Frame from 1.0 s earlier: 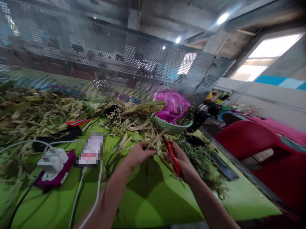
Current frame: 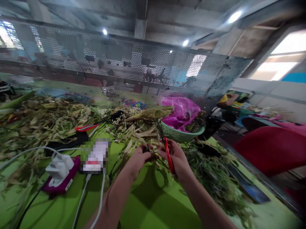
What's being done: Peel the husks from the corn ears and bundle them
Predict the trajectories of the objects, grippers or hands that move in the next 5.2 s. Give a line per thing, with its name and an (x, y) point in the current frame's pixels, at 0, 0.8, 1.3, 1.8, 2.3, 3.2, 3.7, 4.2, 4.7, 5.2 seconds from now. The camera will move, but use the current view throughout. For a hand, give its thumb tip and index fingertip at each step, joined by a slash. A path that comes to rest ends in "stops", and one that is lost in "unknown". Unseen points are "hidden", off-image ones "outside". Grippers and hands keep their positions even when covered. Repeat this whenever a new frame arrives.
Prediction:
red and yellow handled scissors: (168, 153) (182, 163) (183, 173) (184, 175) (188, 171) (201, 176) stops
small leafy plant sprig: (154, 151) (155, 152) (153, 154) (154, 154) (153, 154) (154, 151) (160, 151) (160, 150) (161, 153) (160, 153)
left hand: (155, 153)/(152, 148) (152, 146)/(149, 147) (155, 149)/(152, 150) (157, 151)/(153, 153) (150, 148)/(152, 147) (154, 148)/(152, 148) (142, 138)/(134, 135) (159, 154)/(159, 153) (161, 156)/(159, 152) (162, 158)/(160, 155)
right hand: (158, 150)/(162, 141) (169, 161)/(167, 147) (171, 173)/(167, 165) (173, 175)/(170, 170) (182, 174)/(180, 168) (154, 151)/(157, 153) (164, 149)/(165, 150) (164, 151)/(164, 145) (165, 148)/(165, 153) (163, 151)/(162, 153)

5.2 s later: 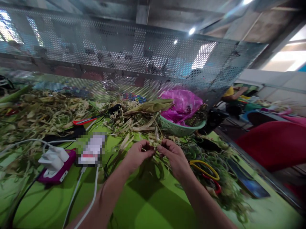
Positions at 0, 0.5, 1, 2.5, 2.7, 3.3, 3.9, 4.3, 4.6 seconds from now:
large green corn husk bundle: (153, 106) (153, 106) (153, 106) (153, 106) (153, 106) (153, 106) (153, 106) (153, 106) (144, 105)
small leafy plant sprig: (155, 147) (150, 145) (149, 145) (151, 146) (149, 145) (148, 147) (151, 141) hidden hidden
left hand: (157, 152)/(156, 148) (150, 142)/(145, 139) (149, 142)/(145, 141) (151, 146)/(149, 142) (151, 146)/(149, 142) (151, 143)/(148, 141) (148, 141)/(145, 142) (155, 152)/(151, 151) (152, 144)/(150, 145)
right hand: (158, 145)/(158, 147) (149, 152)/(152, 152) (151, 150)/(153, 152) (153, 147)/(155, 150) (150, 150)/(153, 151) (148, 151)/(151, 153) (154, 143)/(155, 147) (132, 106)/(133, 103) (145, 110)/(140, 103)

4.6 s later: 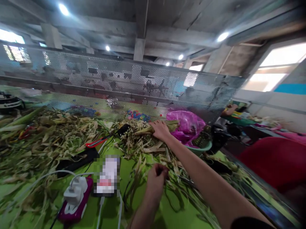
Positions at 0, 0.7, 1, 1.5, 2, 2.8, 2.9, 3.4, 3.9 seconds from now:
large green corn husk bundle: (155, 128) (175, 135) (166, 138) (153, 144) (160, 151) (160, 152) (169, 151) outside outside
left hand: (169, 171)/(167, 171) (170, 168)/(166, 160) (170, 167)/(170, 169) (159, 159)/(161, 161) (155, 158)/(159, 166) (177, 173)/(174, 170) (187, 181)/(182, 175) (197, 210)/(197, 200) (189, 212)/(184, 196)
right hand: (155, 132)/(150, 125) (175, 147)/(166, 148) (180, 157)/(178, 150) (179, 164)/(173, 170) (155, 217)/outside (223, 207)/(219, 208) (204, 216)/(204, 197) (226, 208)/(213, 202) (218, 185)/(214, 166)

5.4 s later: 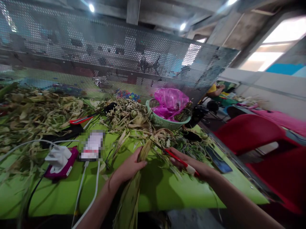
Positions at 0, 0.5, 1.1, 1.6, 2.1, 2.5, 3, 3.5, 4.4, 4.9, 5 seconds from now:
red and yellow handled scissors: (176, 158) (174, 157) (177, 164) (177, 163) (179, 166) (182, 167) (185, 172) (189, 173) (186, 167) (185, 171) (185, 171)
large green corn husk bundle: (131, 191) (132, 190) (134, 189) (134, 196) (135, 199) (136, 197) (138, 201) (142, 202) (140, 203) (142, 206) (141, 206)
left hand: (147, 163)/(145, 147) (147, 166)/(149, 148) (148, 170)/(149, 149) (149, 174)/(154, 152) (150, 176)/(154, 153) (153, 179)/(159, 154) (154, 182)/(159, 157) (162, 187)/(167, 164) (157, 181)/(160, 160) (157, 181)/(157, 160) (158, 183)/(160, 163)
right hand: (170, 159)/(163, 152) (166, 157)/(163, 156) (167, 160)/(167, 162) (165, 161)/(167, 160) (171, 163)/(170, 162) (178, 167)/(175, 165) (173, 165)/(174, 159) (171, 169)/(168, 161) (172, 167)/(173, 167) (175, 169)/(175, 166) (175, 170)/(175, 168)

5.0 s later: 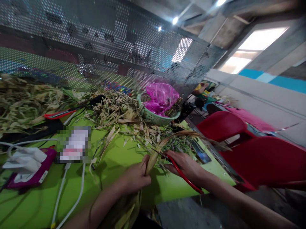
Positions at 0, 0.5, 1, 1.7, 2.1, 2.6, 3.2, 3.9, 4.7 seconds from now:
red and yellow handled scissors: (176, 167) (180, 175) (182, 172) (175, 146) (177, 144) stops
large green corn husk bundle: (131, 205) (134, 211) (151, 212) (134, 186) (133, 176) (125, 175) (138, 171) (122, 177) (130, 177)
left hand: (149, 180)/(151, 158) (147, 179)/(152, 162) (160, 199)/(164, 183) (143, 141)/(150, 144) (139, 131)/(144, 132) (138, 135)/(139, 140) (138, 144)/(142, 135) (132, 132)/(130, 130) (133, 131)/(133, 131)
right hand: (165, 165)/(165, 163) (163, 167)/(166, 163) (166, 166)/(164, 163) (173, 138)/(168, 132) (156, 133)/(148, 130) (137, 133)/(136, 129) (149, 131)/(147, 123) (144, 133)/(143, 126) (143, 137)/(135, 130)

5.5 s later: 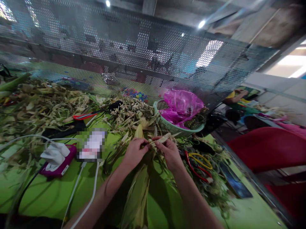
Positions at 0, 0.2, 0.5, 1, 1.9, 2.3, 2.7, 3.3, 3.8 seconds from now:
large green corn husk bundle: (139, 190) (139, 189) (139, 192) (137, 196) (174, 121) (158, 119) (157, 122) (153, 117) (154, 121)
left hand: (150, 144)/(150, 145) (151, 144)/(149, 148) (144, 139)/(146, 143) (138, 137)/(139, 137) (158, 150)/(159, 144) (153, 144)/(154, 142) (151, 142)/(150, 144) (146, 138)/(152, 143) (150, 141)/(150, 141)
right hand: (155, 141)/(154, 139) (157, 141)/(156, 140) (171, 139)/(172, 138) (155, 162)/(144, 156) (156, 142)/(157, 139) (159, 140)/(160, 141) (159, 143)/(162, 145) (156, 144)/(156, 137) (158, 148)/(156, 140)

